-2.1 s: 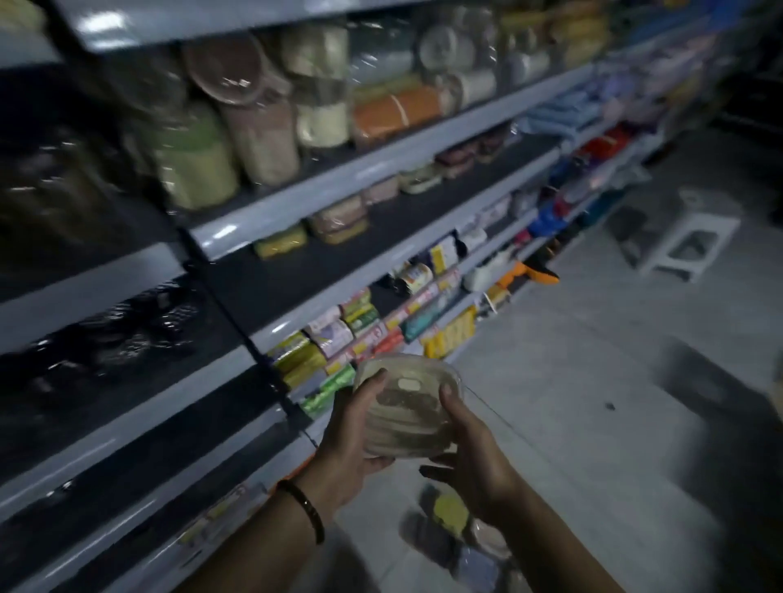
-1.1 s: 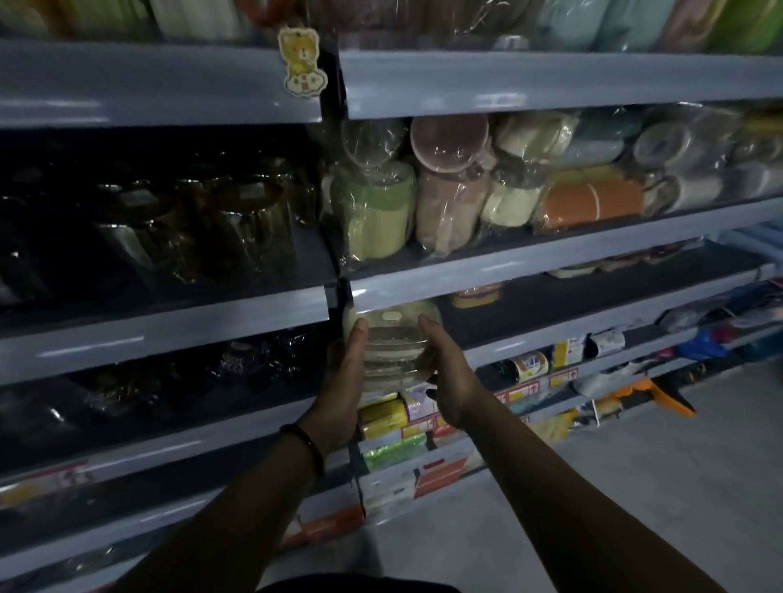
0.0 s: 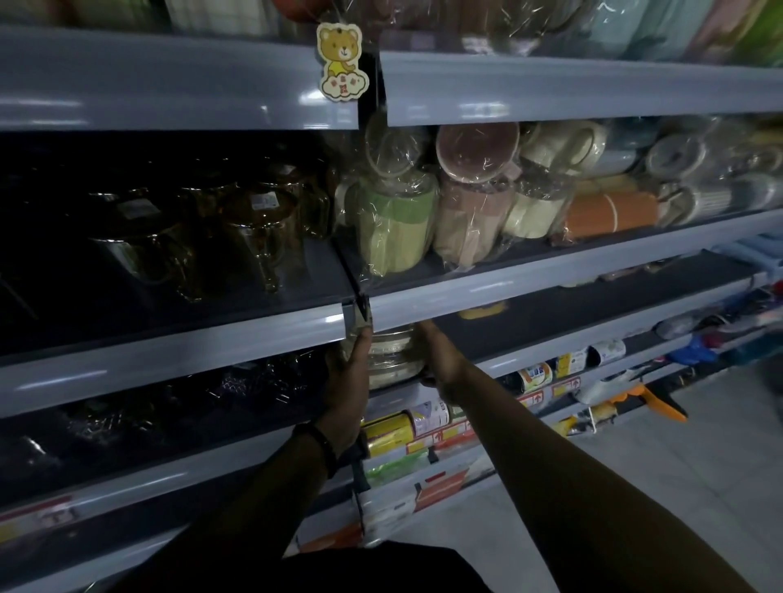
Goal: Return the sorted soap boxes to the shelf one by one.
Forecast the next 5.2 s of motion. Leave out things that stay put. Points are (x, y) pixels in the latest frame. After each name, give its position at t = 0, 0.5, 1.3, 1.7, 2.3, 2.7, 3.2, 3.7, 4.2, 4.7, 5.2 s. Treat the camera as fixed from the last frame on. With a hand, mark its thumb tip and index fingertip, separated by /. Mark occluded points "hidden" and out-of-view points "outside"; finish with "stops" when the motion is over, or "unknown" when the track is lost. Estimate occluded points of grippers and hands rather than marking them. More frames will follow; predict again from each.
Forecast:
stack of cream printed soap boxes: hidden hidden outside outside outside outside outside outside outside (653, 531) (518, 379)
left hand: (362, 329)/(350, 335) (387, 378)/(356, 383) outside outside outside outside outside outside outside/(735, 576) (630, 573)/(617, 515) (510, 409)/(479, 385)
right hand: (420, 327)/(403, 348) (458, 359)/(444, 374) outside outside outside outside outside outside outside (711, 525)/(657, 502) (549, 370)/(526, 378)

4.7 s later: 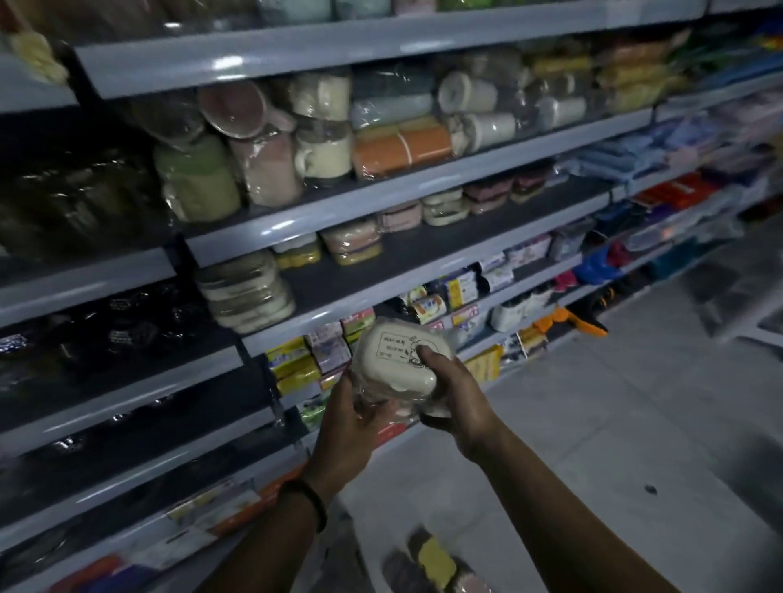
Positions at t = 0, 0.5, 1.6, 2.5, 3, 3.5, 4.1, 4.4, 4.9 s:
stack of cream printed soap boxes: (401, 366) (337, 290) (319, 268) stops
left hand: (394, 400)/(381, 362) (336, 315)/(316, 303) (333, 295)/(322, 267) (343, 294)/(304, 275) (347, 306)/(318, 281) (348, 304)/(329, 295) (374, 369)/(375, 365) (428, 465)/(429, 471) outside
right hand: (421, 348)/(412, 349) (347, 275)/(339, 287) (329, 237)/(324, 252) (320, 243)/(321, 262) (316, 230)/(331, 246) (330, 253)/(337, 254) (392, 328)/(387, 327) (476, 472)/(474, 479) outside

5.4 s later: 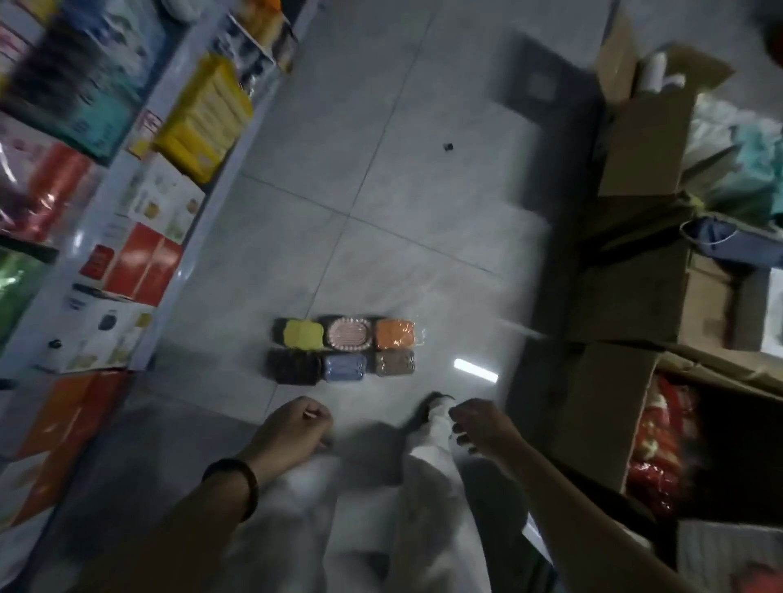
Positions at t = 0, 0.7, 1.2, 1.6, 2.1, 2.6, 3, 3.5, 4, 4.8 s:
stack of translucent brown soap boxes: (395, 362) (397, 362) (429, 367) (543, 290) (748, 20) outside outside outside hidden hidden
left hand: (323, 423)/(330, 427) (396, 357)/(391, 361) (428, 362)/(419, 367) (535, 286)/(495, 275) outside outside outside unknown
right hand: (454, 416)/(452, 424) (406, 359)/(410, 359) (438, 366)/(433, 368) (572, 306)/(545, 288) outside outside outside unknown

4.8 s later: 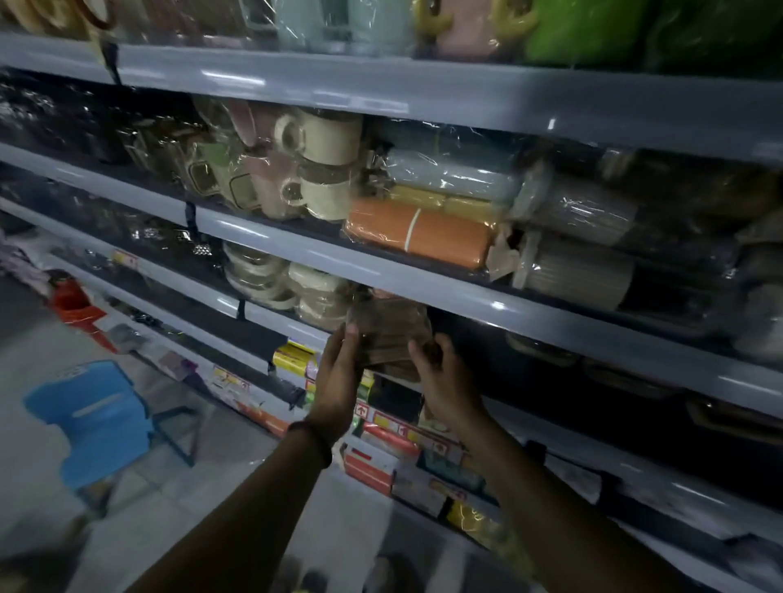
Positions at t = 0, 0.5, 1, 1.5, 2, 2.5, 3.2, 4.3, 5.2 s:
stack of translucent brown soap boxes: (389, 333) (384, 320) stops
stack of orange and white soap boxes: outside outside outside outside outside outside outside outside (370, 450)
left hand: (353, 328)/(367, 322) (353, 296)/(362, 295) (350, 327)/(347, 332) outside outside outside outside outside (307, 443)/(347, 442)
right hand: (411, 339)/(417, 337) (396, 312)/(412, 315) (405, 335)/(420, 331) (316, 563)/(322, 569) outside outside outside outside (397, 420)/(391, 422)

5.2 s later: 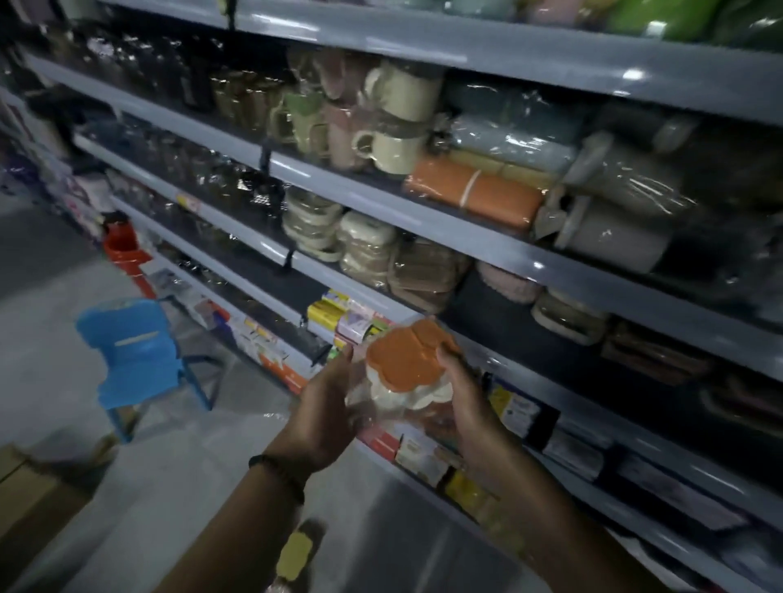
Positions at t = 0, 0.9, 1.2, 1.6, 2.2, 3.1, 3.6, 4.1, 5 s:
stack of orange and white soap boxes: (410, 367) (481, 302) stops
stack of pink scalloped soap dishes: outside outside outside outside outside outside outside outside (218, 524)
left hand: (357, 351)/(391, 358) (471, 310)/(476, 311) (491, 300)/(494, 295) (483, 296)/(486, 292) (431, 309)/(432, 314) outside outside outside (198, 535)/(197, 526)
right hand: (435, 347)/(427, 353) (513, 285)/(502, 298) (520, 272)/(506, 286) (513, 281)/(498, 298) (518, 317)/(527, 323) (270, 552)/(277, 554) (279, 592)/outside outside (228, 515)/(234, 499)

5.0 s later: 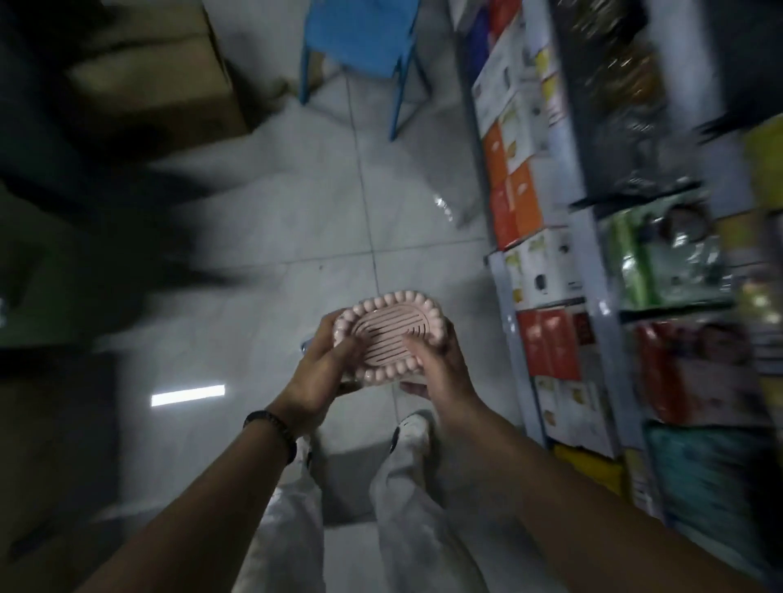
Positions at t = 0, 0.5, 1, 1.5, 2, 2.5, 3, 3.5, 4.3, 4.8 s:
stack of pink scalloped soap dishes: (389, 336) outside hidden hidden hidden hidden hidden hidden hidden hidden
right hand: (404, 335)/(417, 317) outside unknown

